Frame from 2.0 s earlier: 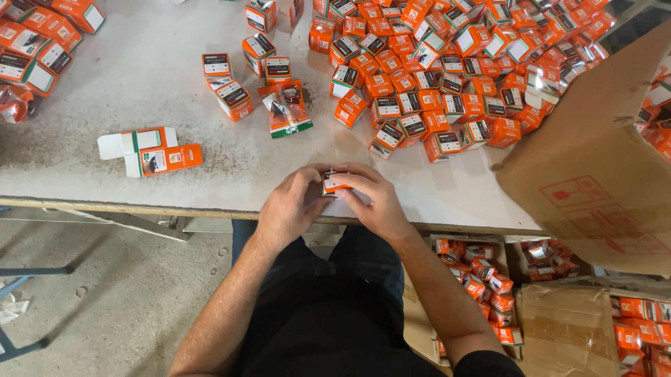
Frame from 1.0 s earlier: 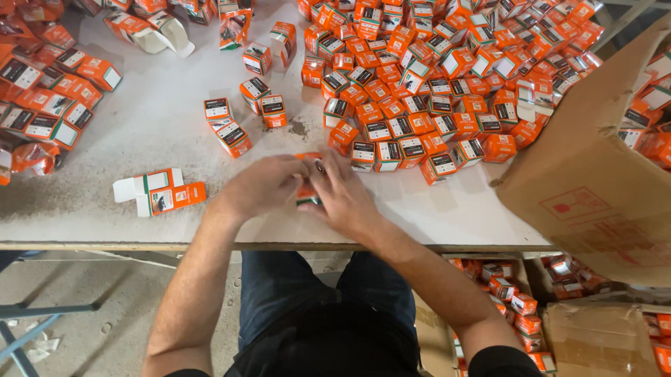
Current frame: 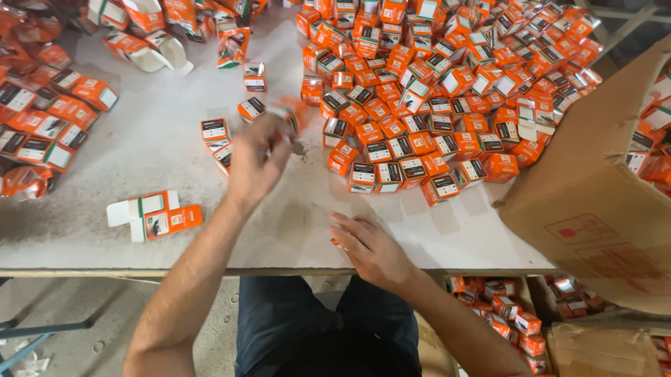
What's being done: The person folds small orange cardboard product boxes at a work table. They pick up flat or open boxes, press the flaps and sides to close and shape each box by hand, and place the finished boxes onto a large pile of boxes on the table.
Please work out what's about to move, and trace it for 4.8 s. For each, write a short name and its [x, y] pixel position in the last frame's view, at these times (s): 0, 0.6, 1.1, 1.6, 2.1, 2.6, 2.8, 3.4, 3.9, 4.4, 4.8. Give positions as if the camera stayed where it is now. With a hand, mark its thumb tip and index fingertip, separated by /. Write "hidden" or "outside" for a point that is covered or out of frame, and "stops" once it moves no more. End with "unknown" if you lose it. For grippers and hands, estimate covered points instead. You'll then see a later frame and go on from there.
small orange product box: [288, 113] [327, 234] [328, 244] [329, 240] [334, 240] [333, 240] [332, 238] [332, 232] [330, 229] [335, 242] [334, 240]
orange and green plastic packet: [340, 239] [341, 242] [352, 260] [355, 239] [379, 233] [336, 246] [334, 245] hidden hidden hidden hidden
left hand: [279, 142]/[286, 139] [306, 251]/[328, 224] [316, 263]/[324, 249] [326, 268]/[313, 251] [333, 263]/[333, 224] [335, 260]/[331, 228] [336, 260]/[331, 223] [327, 261]/[329, 237] [328, 249]/[324, 235] [328, 256]/[317, 237] [331, 258]/[320, 234]
right hand: [344, 246]/[335, 229] [344, 220]/[328, 197] [338, 250]/[333, 228] [346, 229]/[349, 227] [374, 246]/[395, 215] [348, 246]/[342, 224] [347, 239]/[343, 229] [342, 250]/[337, 232] [336, 251]/[332, 230] [338, 260]/[333, 237] [339, 251]/[333, 236]

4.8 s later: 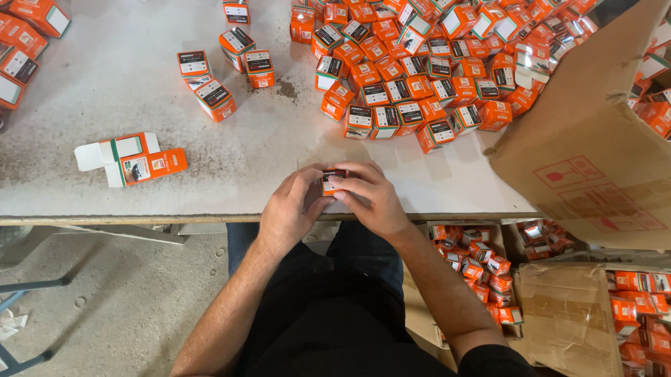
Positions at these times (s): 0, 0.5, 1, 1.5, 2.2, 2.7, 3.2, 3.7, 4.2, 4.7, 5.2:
small orange product box: [333, 183] [353, 134] stops
small orange product box: outside outside outside [189, 26] [184, 17] outside [308, 107] [330, 187] [320, 184] [329, 179] [330, 175]
orange and green plastic packet: outside outside outside outside outside [332, 133] [349, 144] [359, 174] [358, 179] [378, 173] [337, 184]
small orange product box: hidden hidden outside outside [145, 1] outside [268, 106] [249, 129] stops
small orange product box: hidden hidden hidden outside outside outside [263, 81] [259, 95] stops
left hand: [330, 202]/[319, 176] [284, 139]/[291, 104] outside [195, 28]/[173, 6] [194, 29]/[172, 3] outside [310, 133]/[280, 95] [326, 210]/[332, 184] [305, 208]/[304, 194] [331, 198]/[326, 160] [332, 199]/[324, 162]
right hand: [338, 194]/[332, 178] [357, 152]/[362, 126] [350, 200]/[353, 182] [338, 172]/[335, 157] outside [337, 134]/[317, 124] [332, 131]/[339, 117] [344, 179]/[346, 163] [343, 176]/[340, 166] [373, 182]/[388, 158] [346, 196]/[335, 168]

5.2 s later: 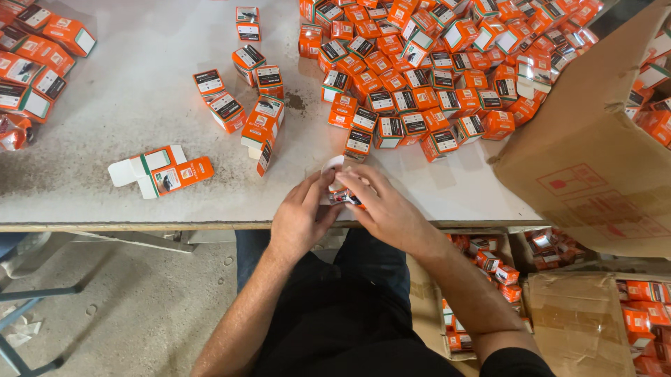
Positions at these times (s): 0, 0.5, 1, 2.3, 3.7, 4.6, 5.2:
small orange product box: [337, 186] [340, 187] [343, 189] [343, 197] [369, 148] stops
orange and green plastic packet: hidden hidden hidden hidden hidden [71, 12] [146, 16]
left hand: [338, 209]/[331, 174] [343, 212]/[333, 180] [335, 212]/[332, 191] [333, 214]/[323, 195] outside [99, 37]/[58, 7] [174, 34]/outside
right hand: [352, 207]/[341, 179] [345, 183]/[347, 168] [337, 209]/[341, 183] [345, 210]/[345, 190] [352, 196]/[349, 179] [352, 207]/[348, 193] [346, 199]/[345, 180]

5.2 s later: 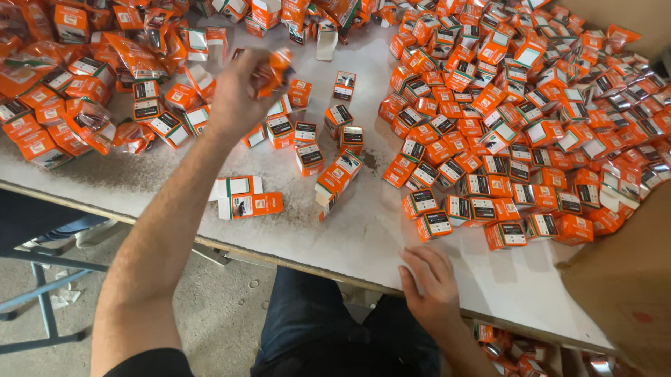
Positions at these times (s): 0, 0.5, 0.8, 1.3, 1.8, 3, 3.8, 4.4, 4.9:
small orange product box: [330, 188] [330, 188] [333, 190] [378, 227] [388, 247] [389, 244] [392, 253] stops
small orange product box: [348, 164] [348, 164] [348, 164] [369, 210] [349, 238] stops
orange and green plastic packet: [273, 73] [407, 264] [389, 256] [414, 240] [415, 246] [429, 273] [394, 257] stops
left hand: [289, 90]/[273, 58] [371, 282]/[402, 259] [315, 194]/[341, 187] [357, 249]/[380, 211] [360, 262]/[388, 252] [381, 266]/[387, 226] [384, 275]/[387, 246] [376, 278]/[387, 254] [383, 274]/[388, 253]
right hand: [400, 267]/[404, 249] [403, 268]/[417, 235] [391, 258]/[392, 250] [397, 225]/[399, 218] [395, 239]/[400, 231] [415, 276]/[440, 256] [403, 259]/[404, 249] [387, 281]/[394, 250] [404, 272]/[409, 248]

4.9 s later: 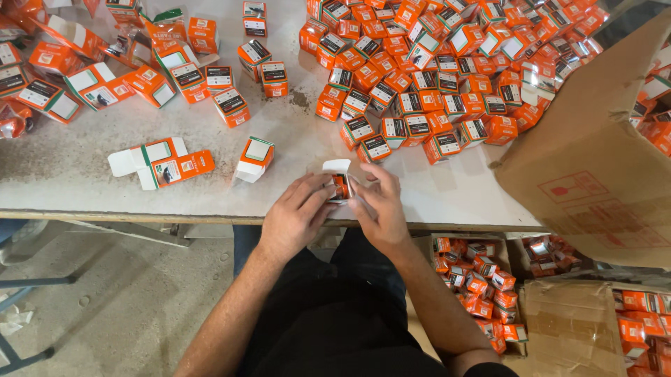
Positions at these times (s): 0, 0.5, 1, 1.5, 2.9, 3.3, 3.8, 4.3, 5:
small orange product box: [338, 183] [337, 183] [337, 197] [337, 198] [369, 156] stops
small orange product box: [254, 158] [254, 158] [254, 158] [254, 158] [254, 158] [254, 158] [308, 177] [341, 188] [326, 190]
orange and green plastic packet: [167, 30] [167, 30] [167, 30] [167, 30] [315, 179] [317, 198] [350, 219] [353, 196] [357, 206]
left hand: [333, 209]/[332, 187] [332, 208]/[334, 187] [334, 213]/[318, 201] [329, 214]/[326, 203] [319, 189]/[310, 168] [244, 204]/[248, 184] [295, 190]/[290, 180] [329, 186]/[350, 165] [299, 213]/[307, 193]
right hand: [353, 203]/[354, 179] [340, 207]/[341, 181] [342, 211]/[342, 190] [340, 211]/[338, 198] [307, 208]/[326, 154] [306, 221]/[307, 187] [331, 207]/[337, 206] [337, 185]/[345, 173] [346, 197]/[344, 180]

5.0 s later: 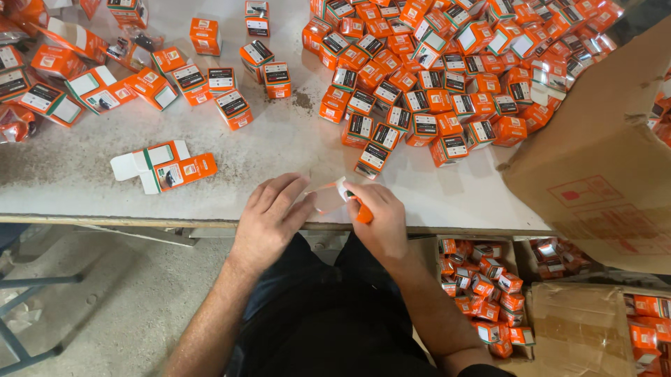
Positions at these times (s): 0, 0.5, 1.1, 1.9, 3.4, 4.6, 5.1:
small orange product box: [328, 197] [324, 194] [325, 192] [330, 190] [335, 199] [342, 142] [344, 141]
orange and green plastic packet: [361, 209] [353, 203] [359, 201] [329, 198] hidden hidden hidden
clear and orange plastic packet: [134, 51] [134, 51] [134, 51] [134, 51] [134, 51] [138, 40] [292, 171]
left hand: [302, 216]/[310, 196] [329, 214]/[313, 190] [331, 209]/[322, 171] [333, 211]/[325, 178] [332, 217]/[315, 191] [143, 38]/[117, 12] [261, 135]/[282, 111]
right hand: [350, 200]/[348, 183] [334, 201]/[345, 178] [364, 214]/[377, 193] [346, 192]/[335, 177] [342, 214]/[336, 194] [347, 175]/[346, 156] [283, 182]/[297, 144]

